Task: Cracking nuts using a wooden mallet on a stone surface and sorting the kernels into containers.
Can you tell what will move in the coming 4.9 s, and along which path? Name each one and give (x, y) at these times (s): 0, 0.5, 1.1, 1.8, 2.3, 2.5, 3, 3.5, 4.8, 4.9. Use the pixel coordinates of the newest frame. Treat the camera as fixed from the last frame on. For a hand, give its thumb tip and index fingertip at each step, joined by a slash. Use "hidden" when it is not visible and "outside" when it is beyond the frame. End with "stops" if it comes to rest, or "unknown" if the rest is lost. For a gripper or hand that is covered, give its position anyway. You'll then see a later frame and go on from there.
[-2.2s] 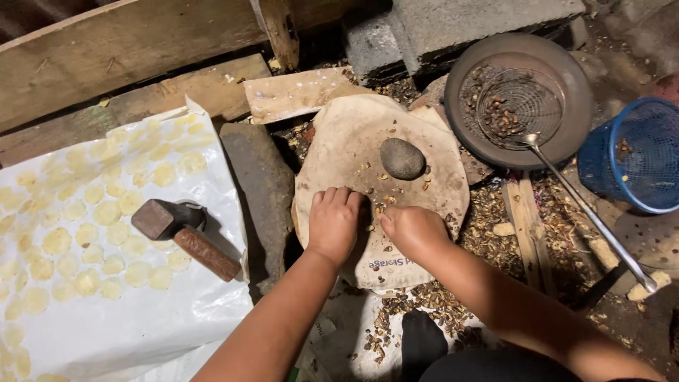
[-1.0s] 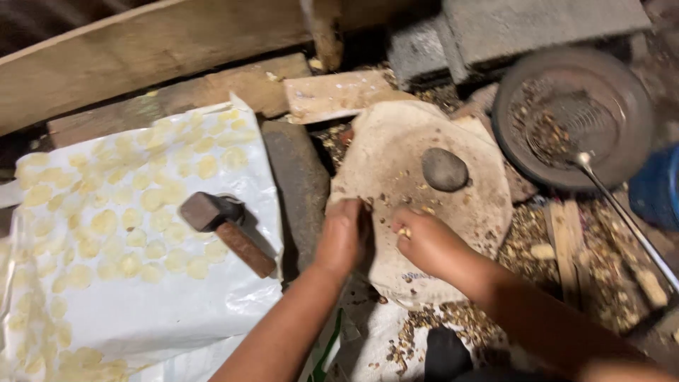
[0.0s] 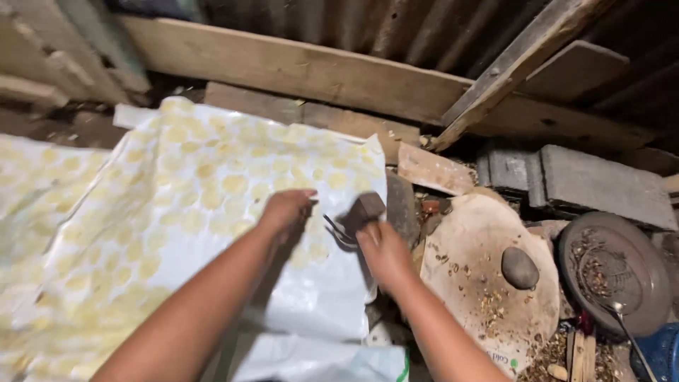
metal-headed mallet with wooden handle: (366, 218) (461, 181) (393, 194) (390, 183) (394, 181) (359, 202) (356, 188) (372, 147) (386, 261) (387, 246)
left hand: (313, 192)/(315, 196) (369, 206)/(364, 204) (350, 202)/(348, 200) (323, 205)/(325, 197) (336, 201)/(337, 178) (316, 209)/(309, 189) (305, 207)/(303, 200) (329, 197)/(325, 192) (301, 200)/(299, 196) (324, 203)/(320, 199)
right hand: (358, 238)/(371, 236) (432, 189)/(433, 201) (386, 208)/(405, 209) (381, 200)/(397, 206) (368, 199)/(383, 196) (355, 218)/(374, 216) (352, 206)/(372, 209) (353, 174)/(373, 177) (379, 279)/(398, 277) (383, 262)/(400, 263)

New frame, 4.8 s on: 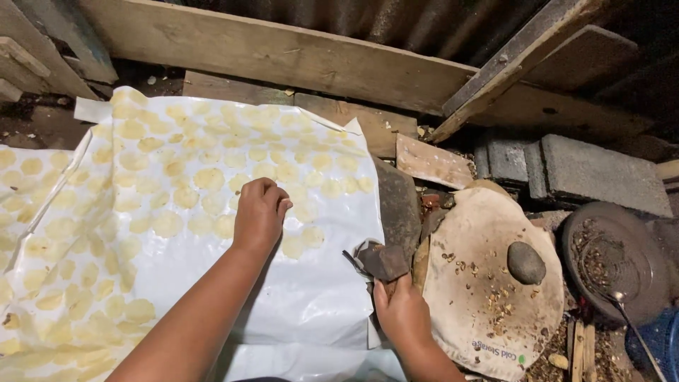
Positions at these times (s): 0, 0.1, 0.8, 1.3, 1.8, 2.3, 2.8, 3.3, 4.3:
metal-headed mallet with wooden handle: (385, 265) (386, 250) (386, 187) (409, 166) (371, 187) (358, 195) (357, 211) (336, 274) (336, 274)
wire skimmer with long metal handle: (619, 300) (619, 300) (619, 300) (619, 300) (619, 300) (619, 300) (619, 300) (619, 300) (638, 307)
left hand: (292, 204)/(289, 201) (317, 207)/(312, 202) (280, 204)/(281, 195) (339, 208)/(343, 186) (255, 196)/(252, 189) (223, 192)/(230, 177) (253, 203)/(236, 179) (245, 201)/(212, 169) (480, 298)/(487, 258)
right hand: (379, 285)/(398, 281) (383, 268)/(400, 266) (378, 211)/(396, 212) (383, 194)/(403, 201) (368, 203)/(386, 204) (357, 212)/(380, 208) (356, 233)/(377, 220) (368, 261)/(376, 247) outside/(646, 378)

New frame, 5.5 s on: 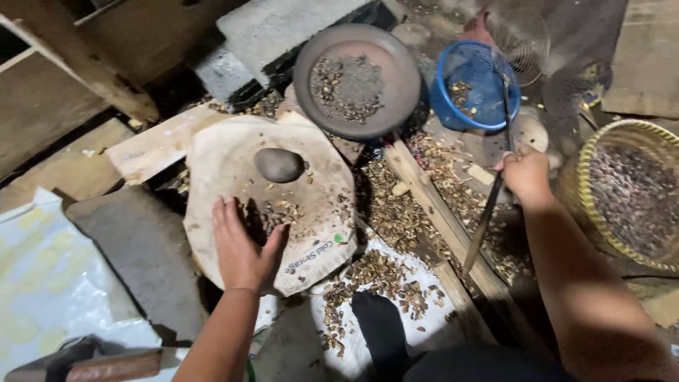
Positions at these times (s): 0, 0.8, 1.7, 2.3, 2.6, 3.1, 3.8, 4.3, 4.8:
round grey stone: (279, 164) (279, 164) (279, 164) (279, 164) (279, 164) (279, 164) (279, 164) (279, 164) (265, 164)
wire skimmer with long metal handle: (506, 83) (508, 116) (505, 129) stops
perforated ladle with wooden handle: (505, 168) (505, 168) (505, 168) (422, 75) (403, 69) (393, 100) (408, 74) (373, 98) (370, 93)
left hand: (286, 229)/(230, 198) (270, 232)/(234, 205) (270, 233)/(234, 205) (268, 233)/(228, 207) (267, 232)/(227, 204) (268, 232)/(229, 204) (273, 237)/(238, 205) (245, 233)/(227, 207) (275, 227)/(268, 210)
right hand: (507, 154)/(511, 148) (476, 214)/(485, 209) (475, 212)/(478, 195) (469, 166)/(475, 127) (439, 135)/(435, 111) (441, 130)/(432, 123) (440, 140)/(437, 119) (427, 163)/(421, 139) (267, 190)/(241, 160)

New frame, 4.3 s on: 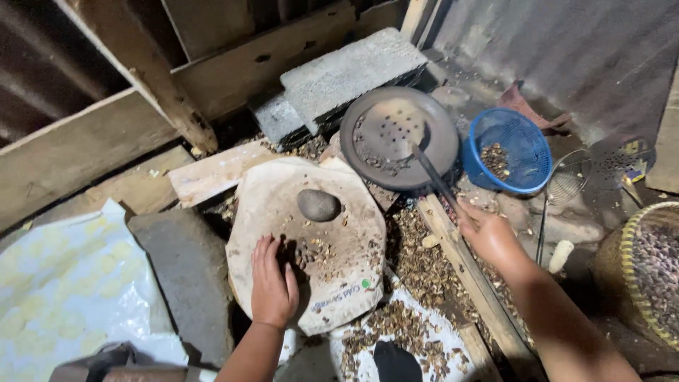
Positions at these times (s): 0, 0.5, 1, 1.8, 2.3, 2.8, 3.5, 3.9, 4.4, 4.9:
round grey stone: (318, 205) (314, 203) (367, 230) (340, 240) (322, 242) (328, 234) (315, 235) (337, 235) (326, 234) (315, 231)
left hand: (288, 265)/(277, 239) (315, 263)/(311, 247) (326, 252)/(313, 237) (307, 247)/(303, 239) (296, 252)/(291, 238) (303, 249)/(296, 239) (297, 248)/(295, 235) (308, 249)/(300, 242) (294, 246)/(291, 239) (288, 252)/(286, 243)
right hand: (467, 221)/(463, 198) (313, 228)/(295, 198) (357, 239)/(358, 217) (329, 248)/(333, 226) (315, 252)/(315, 228) (316, 244)/(324, 226) (311, 246)/(298, 234) (326, 244)/(325, 222) (313, 245)/(315, 223) (306, 247)/(302, 223)

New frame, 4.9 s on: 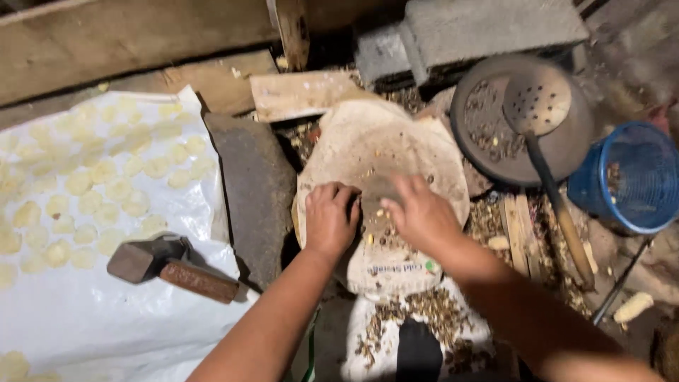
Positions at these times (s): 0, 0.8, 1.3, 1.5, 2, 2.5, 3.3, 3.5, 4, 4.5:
round grey stone: (388, 191) (380, 183) (386, 193) (368, 197) (368, 187) (368, 193) (363, 178) (364, 190) (360, 191) (373, 199)
left hand: (357, 204)/(356, 194) (351, 204)/(347, 192) (360, 204)/(355, 194) (349, 207)/(343, 193) (350, 204)/(343, 194) (348, 202)/(341, 196) (339, 205)/(342, 193) (344, 200)/(340, 194) (338, 204)/(335, 190) (353, 194)/(344, 168)
right hand: (383, 207)/(384, 179) (376, 199)/(379, 173) (382, 201)/(386, 175) (373, 207)/(368, 182) (367, 204)/(370, 183) (369, 207)/(372, 186) (362, 191)/(365, 167) (364, 201)/(355, 177) (363, 202)/(357, 175) (371, 209)/(372, 185)

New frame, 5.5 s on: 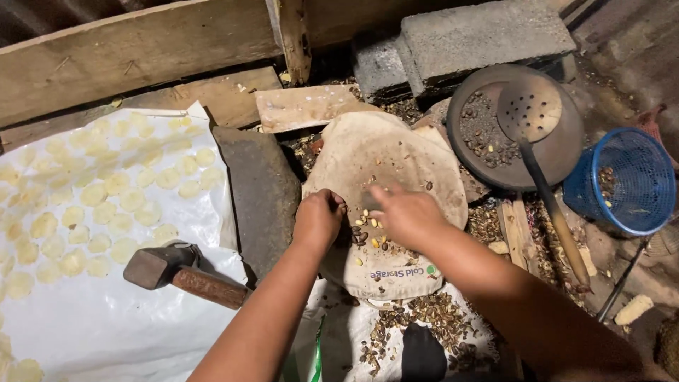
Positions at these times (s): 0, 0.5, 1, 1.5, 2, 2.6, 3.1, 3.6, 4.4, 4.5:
round grey stone: (377, 199) (361, 191) (375, 180) (380, 180) (352, 189) (364, 195) (352, 183) (355, 186) (399, 170) (399, 170)
left hand: (342, 206)/(337, 204) (341, 208)/(335, 196) (344, 199)/(337, 198) (355, 194)/(347, 190) (311, 206)/(317, 198) (339, 200)/(334, 197) (340, 203)/(331, 192) (341, 207)/(335, 196) (362, 231)/(373, 220) (360, 225)/(370, 216)
right hand: (376, 213)/(372, 194) (368, 202)/(363, 180) (371, 182)/(378, 165) (375, 188)/(382, 171) (358, 198)/(351, 174) (368, 208)/(363, 186) (359, 197)/(351, 170) (360, 196)/(357, 175) (393, 224)/(393, 221) (391, 221)/(389, 219)

